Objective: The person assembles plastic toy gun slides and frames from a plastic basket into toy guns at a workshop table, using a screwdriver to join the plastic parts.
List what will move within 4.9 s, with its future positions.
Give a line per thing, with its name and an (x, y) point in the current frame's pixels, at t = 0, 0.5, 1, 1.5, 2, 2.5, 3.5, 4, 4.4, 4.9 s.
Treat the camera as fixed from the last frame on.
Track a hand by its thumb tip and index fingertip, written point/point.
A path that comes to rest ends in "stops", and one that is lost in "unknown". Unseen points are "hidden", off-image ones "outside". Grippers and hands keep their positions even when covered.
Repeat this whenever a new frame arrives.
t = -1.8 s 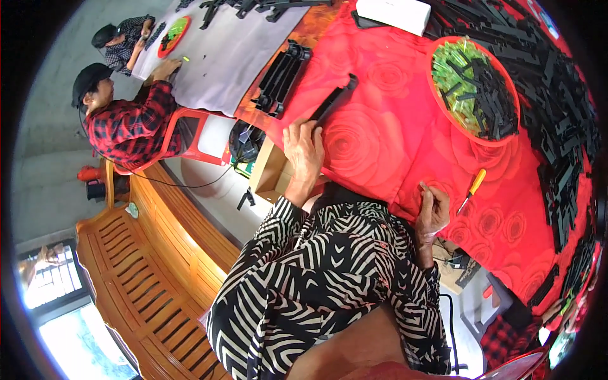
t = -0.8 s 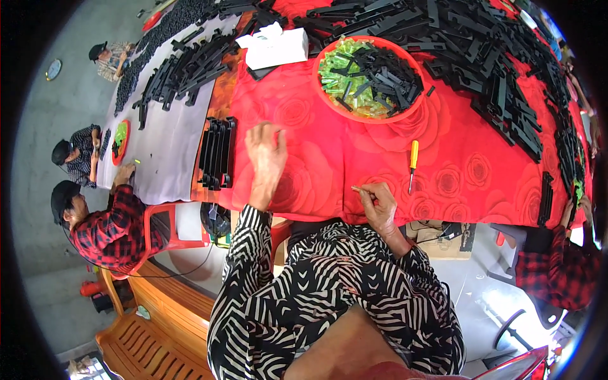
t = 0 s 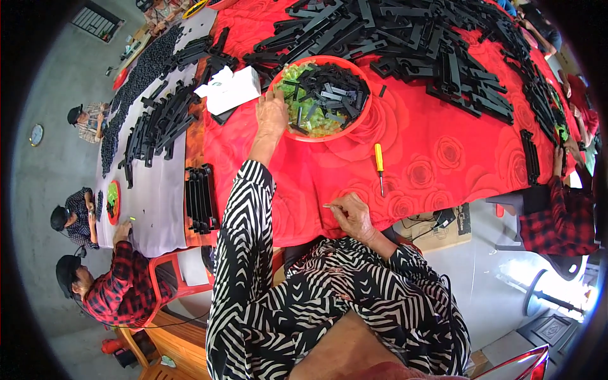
long black plastic frame: hidden hidden hidden (288, 50) (283, 50) (261, 80) (302, 185) (305, 189) (307, 196) (308, 198)
small translucent green vial: (328, 205) (329, 204) (327, 205) (328, 211) (328, 210) (329, 206) (347, 192) (344, 198) stops
left hand: (285, 106)/(280, 95) (287, 104)/(277, 95) (288, 90)/(279, 86) (287, 52)/(275, 56) (280, 55)/(271, 56) (247, 111)/(251, 103) (286, 200)/(274, 191) (279, 203)/(276, 196) stops
right hand: (333, 207)/(335, 205) (336, 206)/(334, 203) (334, 207)/(333, 204) (333, 213)/(333, 209) (332, 213)/(331, 208) (334, 209)/(333, 206) (354, 193)/(353, 190) (350, 198)/(350, 195) (350, 199)/(350, 195) (347, 203)/(348, 199)

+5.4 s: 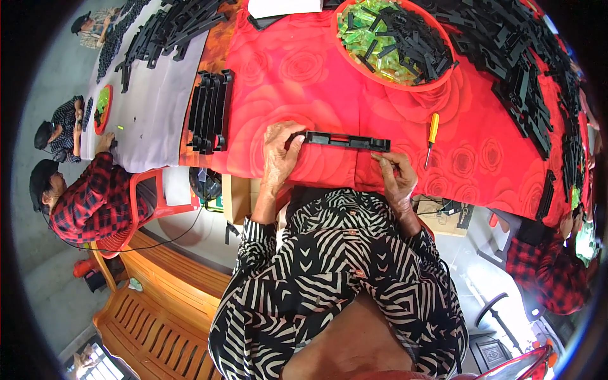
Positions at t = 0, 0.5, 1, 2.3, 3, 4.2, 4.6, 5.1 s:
long black plastic frame: (340, 141) (340, 140) (342, 141) (349, 140) (351, 141) (355, 150) (352, 152) (348, 146)
small translucent green vial: (376, 156) (376, 152) (344, 143) (350, 143) (352, 143) (358, 150) hidden hidden
left hand: (301, 136)/(301, 129) (319, 123)/(315, 111) (327, 153)/(323, 134) (335, 157)/(337, 142) (335, 156)/(342, 140) (353, 165)/(346, 152) (347, 168)/(344, 153) (332, 159)/(337, 143)
right hand: (383, 160)/(384, 157) (383, 158)/(387, 152) (354, 147)/(356, 142) (366, 153)/(358, 138) (365, 158)/(359, 137) (365, 154)/(366, 142) (360, 158)/(362, 147) (356, 154)/(355, 145)

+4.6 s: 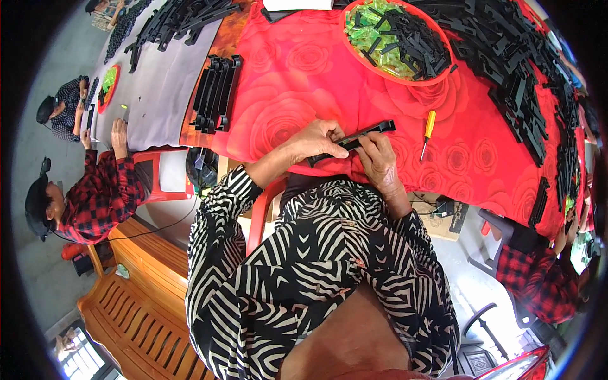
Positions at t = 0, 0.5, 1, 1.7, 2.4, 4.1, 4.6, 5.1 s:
long black plastic frame: (351, 142) (347, 135) (347, 135) (343, 130) (341, 127) stops
small translucent green vial: hidden hidden hidden hidden (388, 69) (345, 126) (339, 124) (337, 125)
left hand: (345, 157)/(344, 143) (331, 147)/(337, 131) (331, 147)/(338, 134) (325, 139)/(332, 129) (323, 136)/(310, 108) (334, 141)/(335, 128) (332, 136)/(322, 113) (332, 137)/(323, 113)
right hand: (359, 149)/(361, 138) (355, 144)/(354, 134) (354, 144)/(353, 136) (392, 88)/(393, 81) (391, 71)/(388, 65) (353, 126)/(350, 122) (347, 123)/(345, 116) (346, 125)/(341, 119)

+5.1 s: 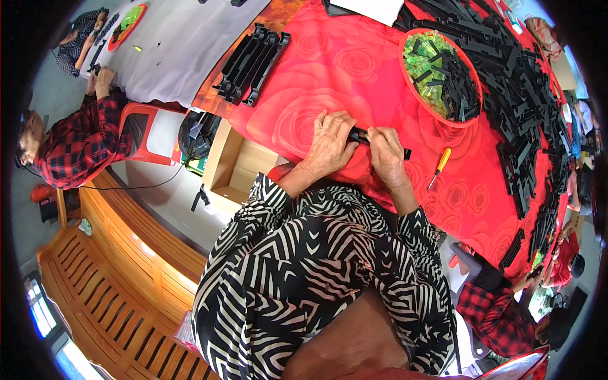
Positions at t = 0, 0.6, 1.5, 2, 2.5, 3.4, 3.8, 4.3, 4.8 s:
small translucent green vial: (365, 135) (386, 141) (418, 145) (377, 141) (390, 137) (414, 132) (416, 147) (417, 144) (425, 148)
left hand: (353, 144)/(354, 120) (353, 144)/(353, 116) (350, 146)/(352, 120) (352, 148)/(362, 137) (352, 149)/(360, 139) (358, 146)/(359, 138) (384, 106)/(383, 99) (409, 73)/(407, 65) (397, 132)/(401, 127)
right hand: (372, 138)/(371, 131) (393, 143)/(396, 137) (424, 146)/(428, 145) (384, 143)/(386, 138) (374, 147)/(371, 135) (419, 135)/(422, 133) (422, 150)/(424, 153) (418, 148)/(426, 143) (423, 151)/(417, 146)

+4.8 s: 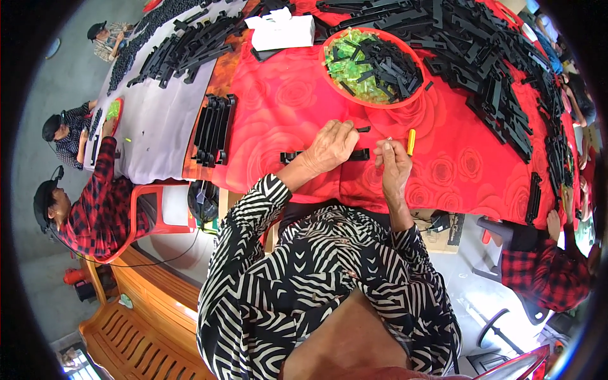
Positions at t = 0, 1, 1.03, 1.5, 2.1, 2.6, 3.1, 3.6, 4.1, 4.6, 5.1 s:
small black plastic cover strip: (361, 129) (382, 146) (384, 147) (352, 167) (352, 163) (334, 155) (326, 157) stops
left hand: (350, 139)/(350, 132) (367, 101)/(362, 94) (369, 110)/(363, 105) (343, 164)/(341, 164) (330, 163)/(324, 151) (317, 166)/(314, 157) (316, 168)/(314, 160) (316, 169)/(315, 160) (314, 167)/(316, 157) (314, 169)/(320, 157) (316, 168)/(323, 158)
right hand: (385, 144)/(379, 142) (395, 147)/(390, 150) (395, 147)/(390, 150) (364, 163)/(361, 167) (362, 162)/(363, 165) (349, 153)/(353, 153) (338, 154)/(343, 153) (336, 153)/(343, 150) (336, 152)/(343, 152) (332, 150)/(341, 151) (337, 154)/(345, 153)

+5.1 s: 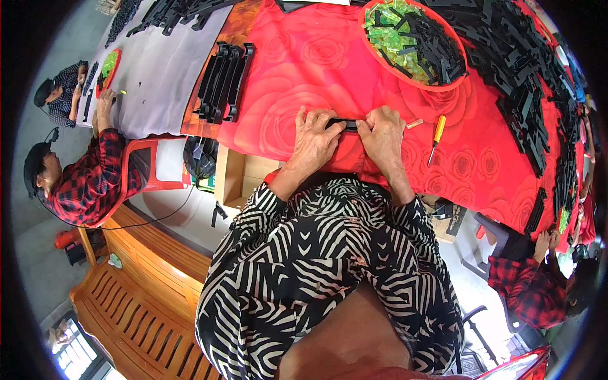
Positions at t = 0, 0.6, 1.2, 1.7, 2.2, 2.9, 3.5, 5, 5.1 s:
long black plastic frame: (348, 124) (344, 125) (349, 122) (351, 125) (355, 124) stops
small black plastic cover strip: (349, 123) (345, 124) (350, 120) (352, 124) (356, 123) (363, 124) (356, 121) stops
left hand: (334, 136)/(343, 126) (333, 128)/(331, 118) (341, 121)/(340, 116) (342, 126)/(344, 118) (347, 127)/(345, 118) (351, 124)/(347, 118) stops
right hand: (359, 124)/(368, 125) (358, 125)/(367, 126) (359, 120)/(368, 122) (365, 123)/(372, 127) (368, 120)/(374, 127) (379, 126)/(383, 127) (368, 121)/(376, 128) (371, 126)/(374, 113) (366, 124)/(369, 112)

